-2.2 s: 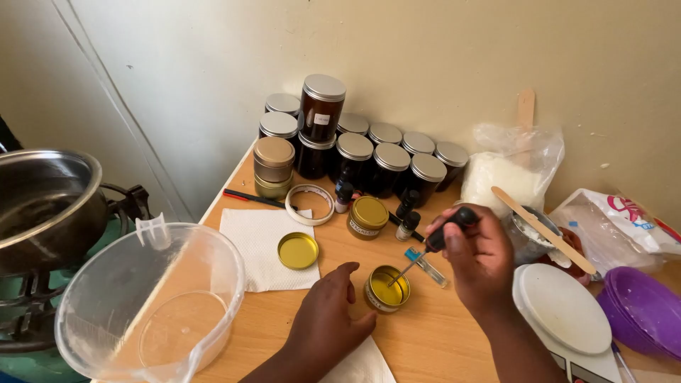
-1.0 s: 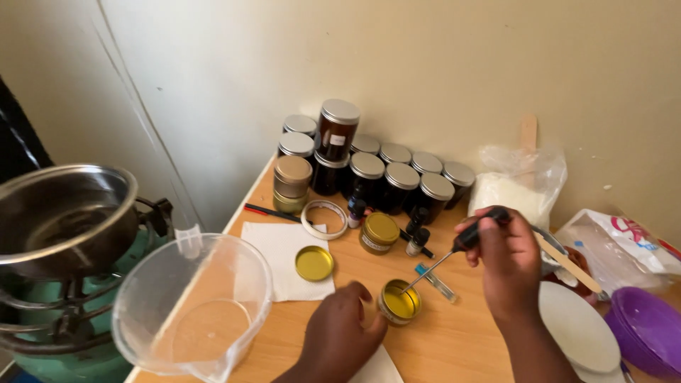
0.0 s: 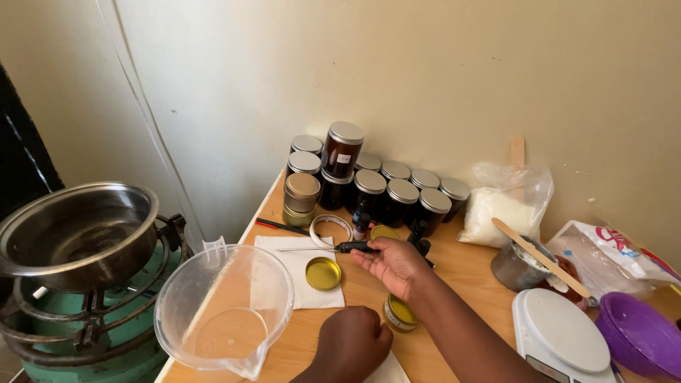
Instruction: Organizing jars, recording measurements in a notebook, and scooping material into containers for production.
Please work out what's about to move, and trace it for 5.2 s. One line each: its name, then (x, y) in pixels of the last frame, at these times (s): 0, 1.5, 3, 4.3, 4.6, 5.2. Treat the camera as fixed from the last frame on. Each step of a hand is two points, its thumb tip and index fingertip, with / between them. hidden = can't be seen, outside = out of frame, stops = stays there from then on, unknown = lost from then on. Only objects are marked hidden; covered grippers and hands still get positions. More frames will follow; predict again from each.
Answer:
gold tin lid: (322, 273) (342, 264) (347, 261) (418, 299) (416, 296) (410, 302)
left hand: (380, 326)/(365, 344) (331, 292)/(343, 285) (346, 280)/(350, 279) (390, 303)/(392, 299) (366, 311)/(375, 288) (372, 323)/(398, 287)
right hand: (371, 244)/(372, 243) (397, 322)/(415, 283) (399, 322)/(423, 272) (411, 326)/(430, 274) (411, 316)/(424, 275) (404, 322)/(420, 275)

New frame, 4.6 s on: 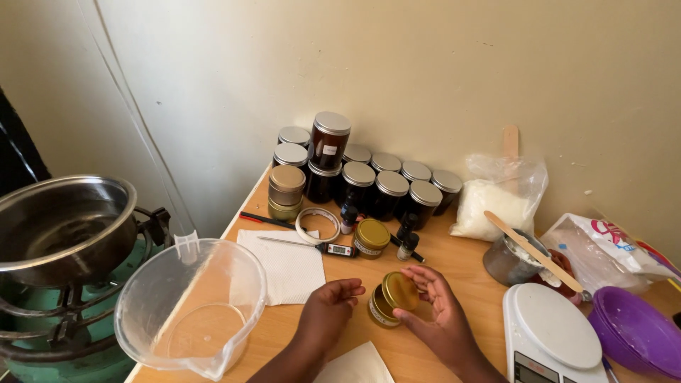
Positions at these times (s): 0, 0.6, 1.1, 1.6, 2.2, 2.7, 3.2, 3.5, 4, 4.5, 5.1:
gold tin lid: (400, 292) (393, 297) (393, 298) (392, 297) (392, 290) (390, 289) (390, 290) (389, 289) (397, 302) (380, 297) (378, 296)
left hand: (351, 306)/(361, 283) (356, 318)/(383, 282) (355, 321)/(384, 284) (352, 322)/(381, 288) (382, 354)/(411, 294) (381, 359)/(411, 297) (381, 360)/(410, 296) (383, 362)/(409, 297) (388, 350)/(403, 277) (364, 315)/(375, 273) (360, 311)/(371, 274)
right hand: (395, 311)/(410, 269) (388, 318)/(406, 270) (387, 320)/(405, 271) (388, 321)/(404, 276) (409, 294)/(395, 273) (408, 296)/(395, 277) (408, 296)/(395, 280) (407, 296)/(394, 280) (418, 293)/(411, 270) (379, 316)/(375, 276) (381, 317)/(372, 278)

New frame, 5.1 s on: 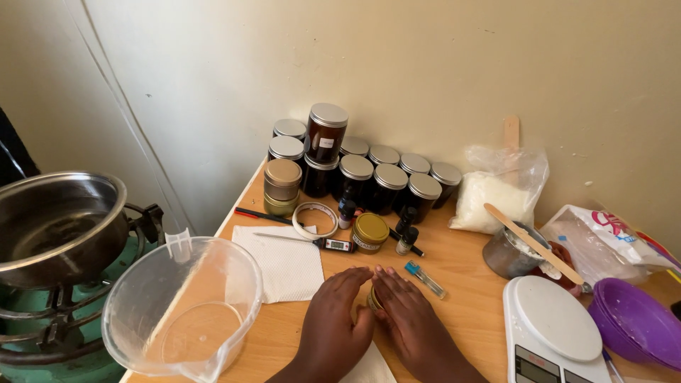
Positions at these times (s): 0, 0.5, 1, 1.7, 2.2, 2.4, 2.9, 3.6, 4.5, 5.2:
small gold candle tin: (376, 299) (375, 298) (387, 301) (383, 304) (385, 304) (392, 299) (421, 273) (440, 242) (438, 234) (441, 235)
gold tin lid: (379, 294) (378, 292) (391, 296) (386, 299) (388, 299) (395, 295) (425, 269) (444, 238) (440, 230) (444, 230)
left hand: (360, 309)/(371, 271) (358, 310)/(374, 276) (358, 309)/(371, 278) (355, 304)/(362, 270) (354, 305)/(360, 269) (355, 305)/(361, 270) (353, 305)/(359, 271) (356, 308)/(362, 272) (358, 309)/(364, 275) (387, 364)/(398, 341)
right hand: (381, 315)/(372, 275) (382, 312)/(372, 274) (390, 304)/(392, 265) (383, 323)/(368, 297) (389, 324)/(371, 299) (397, 320)/(375, 289) (425, 297)/(404, 266) (443, 263)/(425, 239) (439, 254)/(424, 230) (462, 269)/(456, 240)

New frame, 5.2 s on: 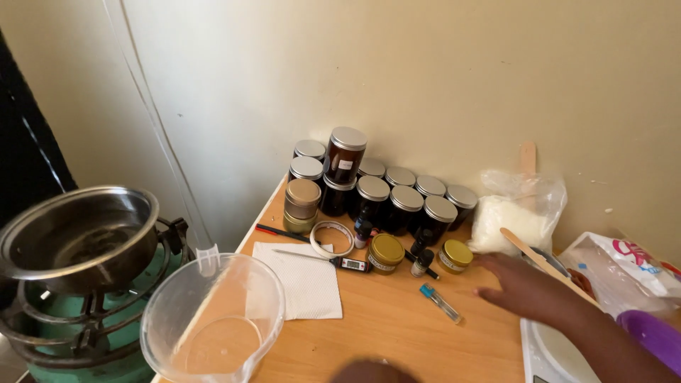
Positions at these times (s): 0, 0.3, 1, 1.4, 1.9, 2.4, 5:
white paper towel: hidden hidden (329, 293) (317, 281) stops
clear plastic measuring jug: (214, 320) (214, 320) (214, 320) (222, 312) (317, 301) (490, 296) (635, 337)
right hand: (476, 292)/(470, 261) (440, 381)/(428, 351) (350, 273)/(352, 278) (310, 256)/(298, 268) (396, 293)/(365, 266) (575, 304)/(518, 274) unknown

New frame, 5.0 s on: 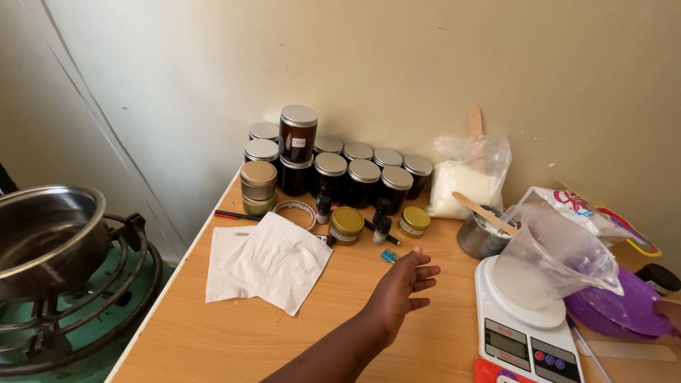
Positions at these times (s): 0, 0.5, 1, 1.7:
small purple plastic bowl: hidden hidden (611, 267) (389, 269)
left hand: (414, 249)/(431, 259) (403, 255)/(419, 263) (394, 285)/(403, 268) (330, 262)/(341, 258)

